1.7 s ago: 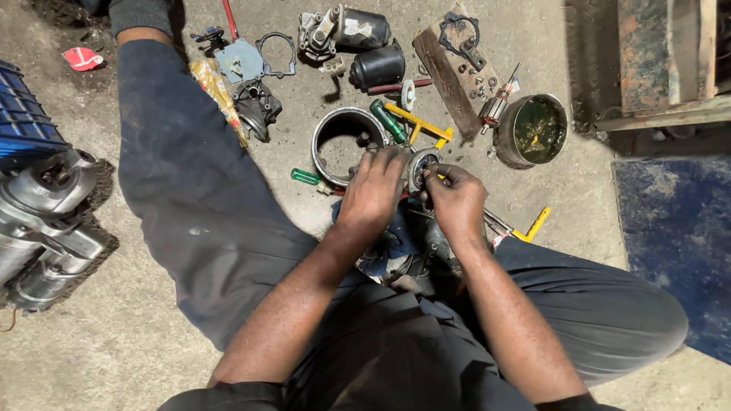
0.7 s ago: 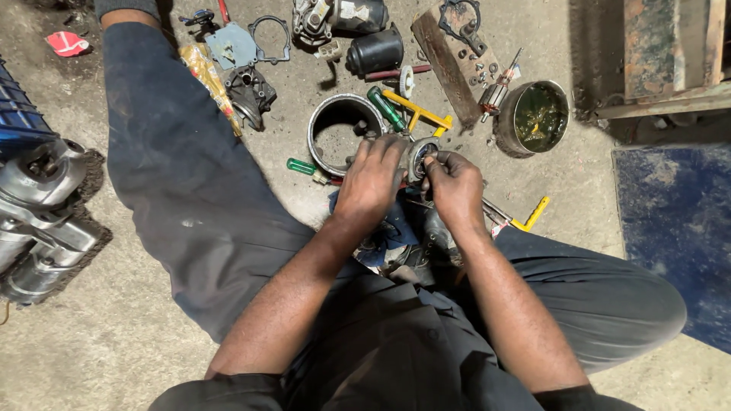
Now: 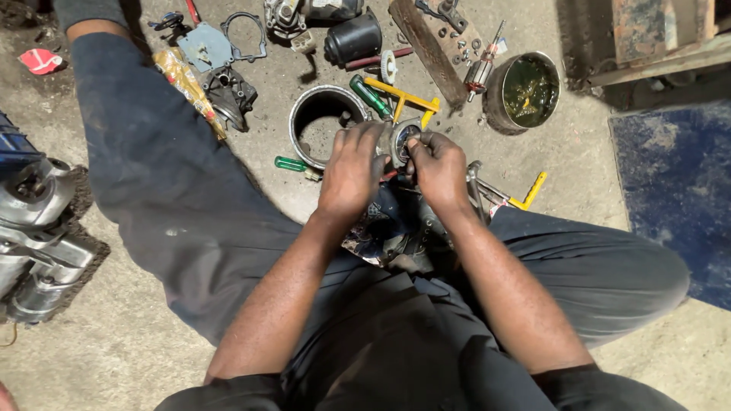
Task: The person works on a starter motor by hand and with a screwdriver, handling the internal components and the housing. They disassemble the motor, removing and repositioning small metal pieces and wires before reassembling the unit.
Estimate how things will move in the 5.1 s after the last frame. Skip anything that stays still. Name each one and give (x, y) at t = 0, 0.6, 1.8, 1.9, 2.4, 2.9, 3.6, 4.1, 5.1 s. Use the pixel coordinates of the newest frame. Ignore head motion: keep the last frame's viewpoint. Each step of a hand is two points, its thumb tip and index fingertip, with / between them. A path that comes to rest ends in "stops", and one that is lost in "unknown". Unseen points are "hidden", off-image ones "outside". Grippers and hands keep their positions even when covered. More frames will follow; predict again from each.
left hand: (385, 159)/(382, 122) (384, 160)/(382, 122) (382, 160)/(380, 125) (382, 160)/(380, 124) (381, 160)/(380, 124) (381, 154)/(372, 118) (376, 147)/(377, 128) stops
right hand: (411, 141)/(407, 145) (409, 145)/(407, 142) (410, 143)/(409, 142) (410, 144)/(408, 143) (406, 145)/(404, 148) (413, 162)/(399, 141) (415, 188)/(392, 141) (404, 201)/(389, 141) (399, 160)/(391, 126)

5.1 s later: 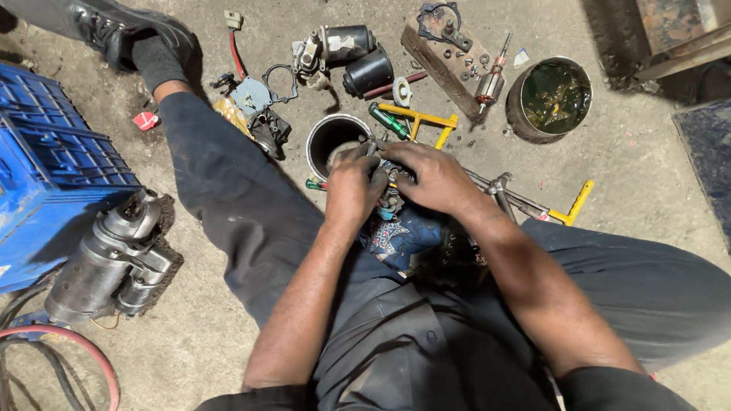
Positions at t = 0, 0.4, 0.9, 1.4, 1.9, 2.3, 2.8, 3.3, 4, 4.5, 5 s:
left hand: (380, 172)/(376, 157) (379, 179)/(380, 162) (379, 179)/(378, 160) (375, 177)/(375, 156) (372, 179)/(374, 159) (353, 182)/(347, 168) (345, 211)/(345, 205) (392, 233)/(394, 229) (393, 235)/(396, 229) (402, 234)/(409, 226) (407, 232)/(411, 224)

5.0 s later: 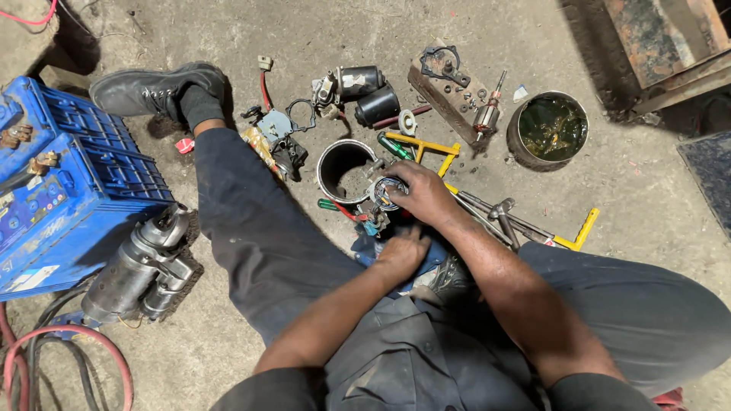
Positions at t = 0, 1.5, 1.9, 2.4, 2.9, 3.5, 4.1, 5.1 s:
metal motor housing with brush holder and red wire: (387, 192) (384, 187) (391, 189) (393, 194) (387, 194) (383, 199) (408, 128) (354, 120)
left hand: (414, 251)/(418, 244) (376, 187)/(366, 187) (383, 186)/(371, 189) (390, 192)/(374, 196) (380, 191)/(367, 200) (388, 195)/(373, 193) (406, 127)/(387, 123) (347, 110)/(333, 108)
right hand: (388, 191)/(387, 175) (388, 190)/(386, 171) (392, 192)/(392, 171) (404, 200)/(401, 181) (402, 200)/(399, 190) (397, 206)/(394, 186) (412, 137)/(415, 116) (359, 129)/(359, 104)

